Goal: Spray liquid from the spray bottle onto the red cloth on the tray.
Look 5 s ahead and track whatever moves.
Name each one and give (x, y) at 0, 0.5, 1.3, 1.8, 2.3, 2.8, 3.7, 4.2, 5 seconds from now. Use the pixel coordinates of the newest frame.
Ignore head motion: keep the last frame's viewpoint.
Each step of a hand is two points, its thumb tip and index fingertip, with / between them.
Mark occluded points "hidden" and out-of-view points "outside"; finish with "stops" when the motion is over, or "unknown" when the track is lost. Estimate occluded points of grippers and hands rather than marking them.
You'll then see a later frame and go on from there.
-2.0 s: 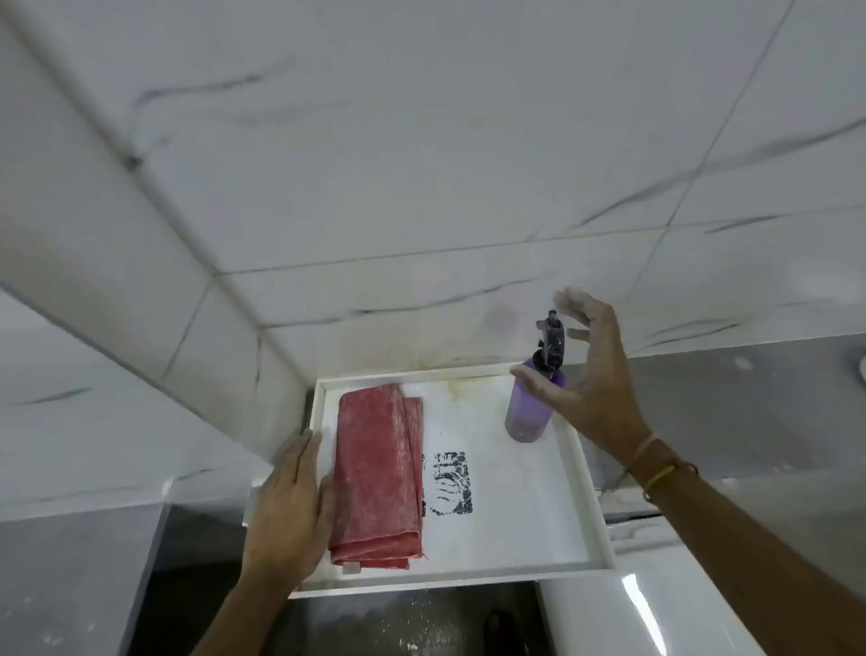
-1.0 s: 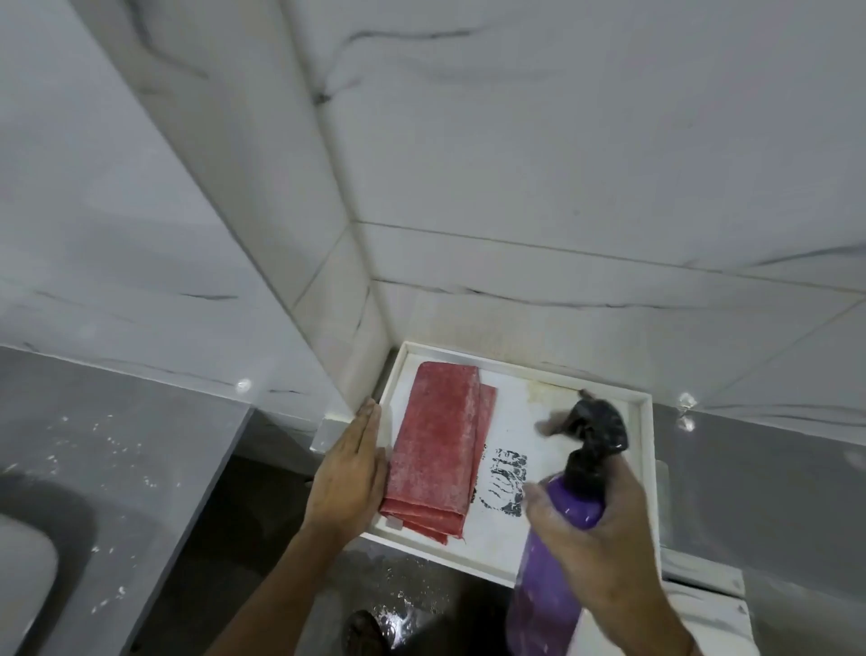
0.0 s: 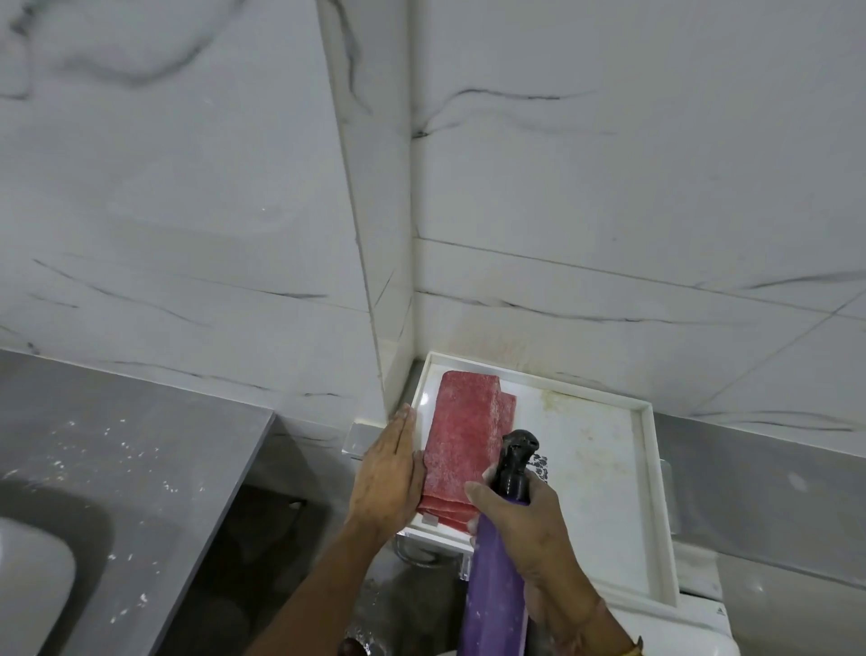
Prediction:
right hand: (462, 489)/(473, 480) (459, 474)/(471, 469) (462, 466)/(474, 460) (463, 466)/(470, 467) (466, 463)/(475, 471) (453, 483)/(476, 457) (453, 496)/(463, 461) (455, 488)/(462, 466) (466, 484)/(473, 470)

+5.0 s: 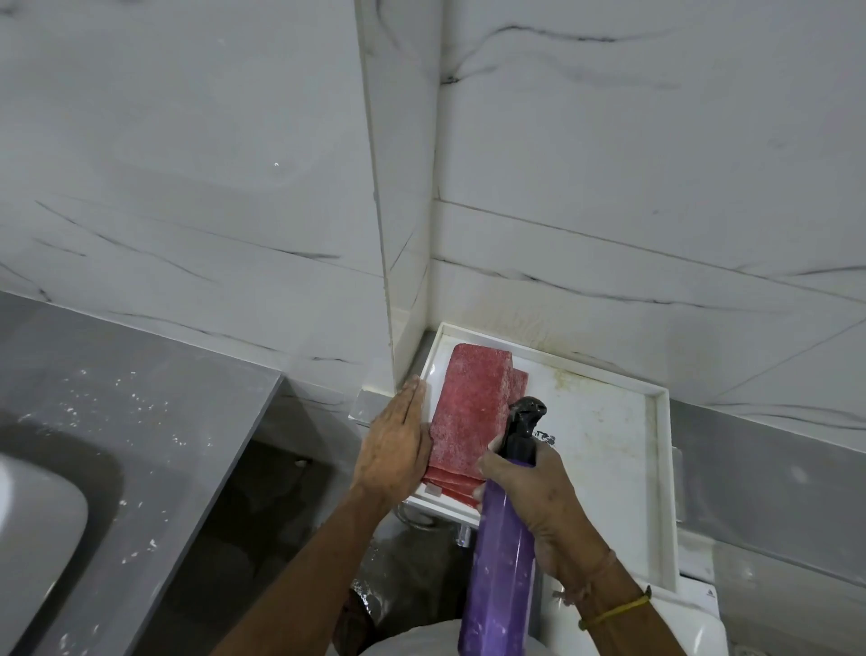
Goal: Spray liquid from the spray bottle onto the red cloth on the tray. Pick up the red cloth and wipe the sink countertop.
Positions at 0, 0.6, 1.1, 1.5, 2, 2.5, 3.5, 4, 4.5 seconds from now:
purple spray bottle: (505, 530) (519, 518) (524, 515) (622, 407) (654, 387) (662, 394) hidden hidden hidden
folded red cloth: (471, 421) (471, 421) (471, 421) (471, 421) (492, 423) (490, 419) (105, 394) (44, 368) (127, 393)
left hand: (430, 420)/(417, 379) (433, 422)/(417, 379) (431, 421)/(419, 379) (466, 411)/(449, 375) (472, 368)/(449, 355) (488, 355)/(482, 356) outside outside outside
right hand: (473, 460)/(481, 446) (489, 434)/(494, 426) (496, 428)/(502, 425) (604, 366)/(648, 332) (639, 353)/(671, 332) (677, 451)/(727, 449) (154, 331)/(170, 329) (38, 408)/(43, 363) (151, 449)/(107, 411)

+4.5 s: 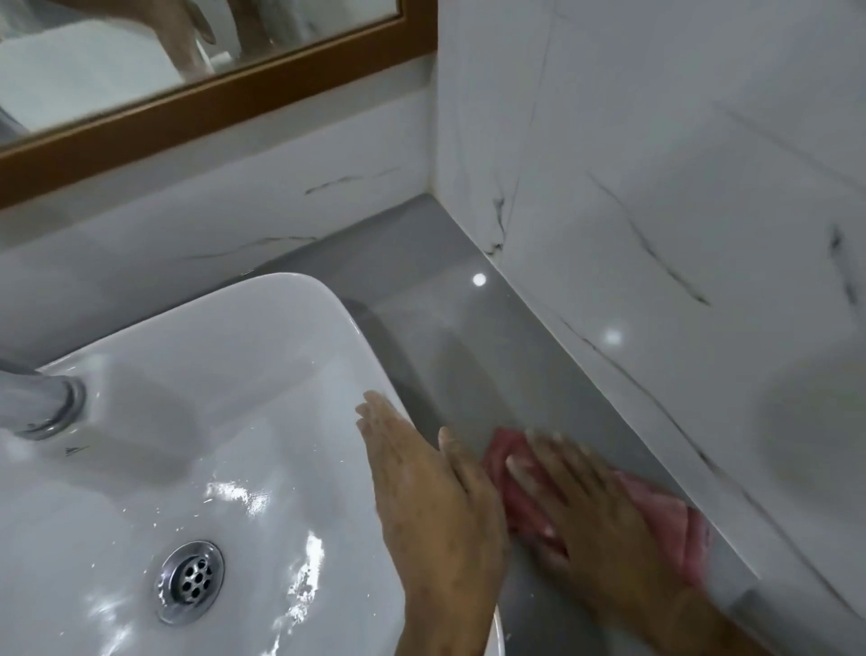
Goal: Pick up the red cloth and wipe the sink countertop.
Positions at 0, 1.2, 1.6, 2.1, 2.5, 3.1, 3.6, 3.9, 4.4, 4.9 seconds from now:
folded red cloth: (595, 507) outside outside outside outside outside outside outside outside outside
left hand: (441, 430)/(363, 391) outside outside outside outside outside outside outside outside outside
right hand: (526, 537)/(509, 453) outside outside/(450, 628) outside outside outside outside outside outside outside

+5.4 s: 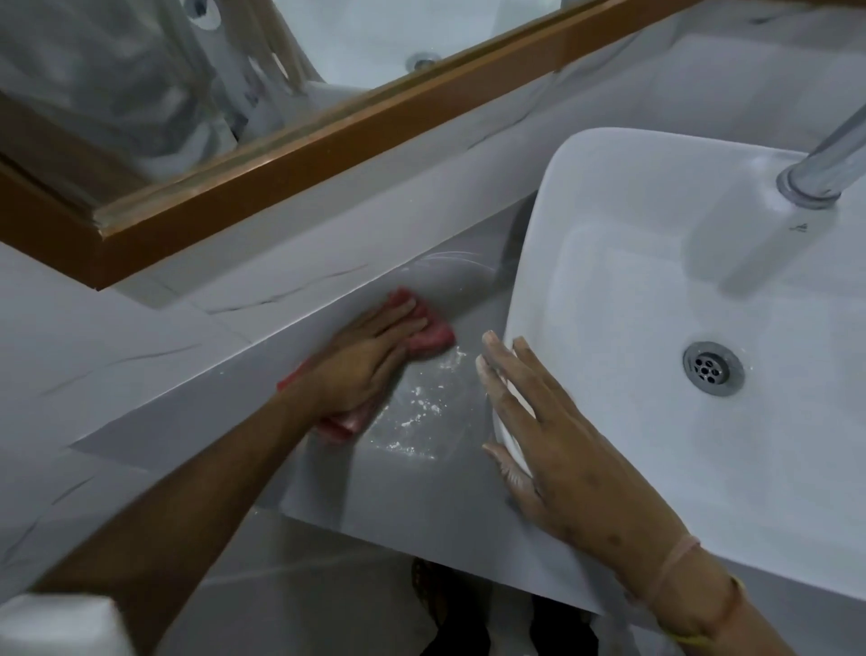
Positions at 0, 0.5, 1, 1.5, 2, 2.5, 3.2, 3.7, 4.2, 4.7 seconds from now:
folded red cloth: (367, 365) (343, 381) (306, 455) (396, 504) (475, 526) (351, 454) (428, 421) (371, 396) (411, 450) (426, 460)
left hand: (406, 345)/(421, 318) (380, 365)/(400, 337) (343, 437)/(364, 404) (415, 492)/(416, 446) (522, 499)/(494, 429) (373, 427)/(349, 389) (472, 406)/(457, 347) (397, 372)/(381, 335) (422, 398)/(366, 380) (450, 399)/(430, 393)
right hand: (486, 442)/(480, 361) (485, 445)/(479, 364) (486, 443)/(478, 362) (487, 444)/(479, 363) (484, 441)/(481, 361) (490, 439)/(484, 362) (489, 442)/(485, 365) (487, 439)/(484, 360) (489, 436)/(484, 358) (509, 469)/(524, 391)

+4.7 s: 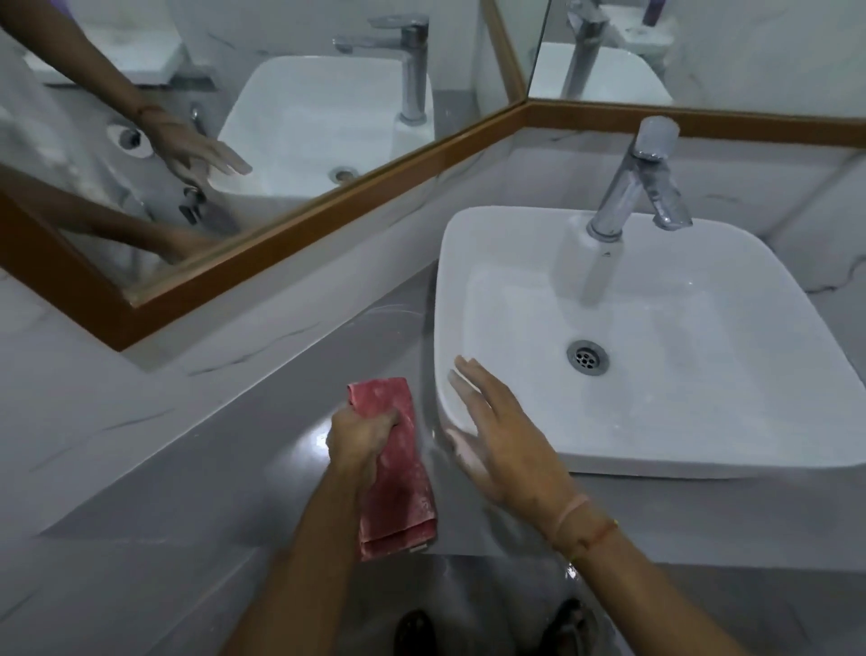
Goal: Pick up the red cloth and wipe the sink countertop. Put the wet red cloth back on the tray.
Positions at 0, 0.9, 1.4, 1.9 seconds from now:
folded red cloth: (391, 467) (713, 641) outside outside
left hand: (403, 411)/(386, 412) (789, 558)/(795, 524) outside outside
right hand: (452, 432)/(451, 374) outside/(680, 629) outside outside

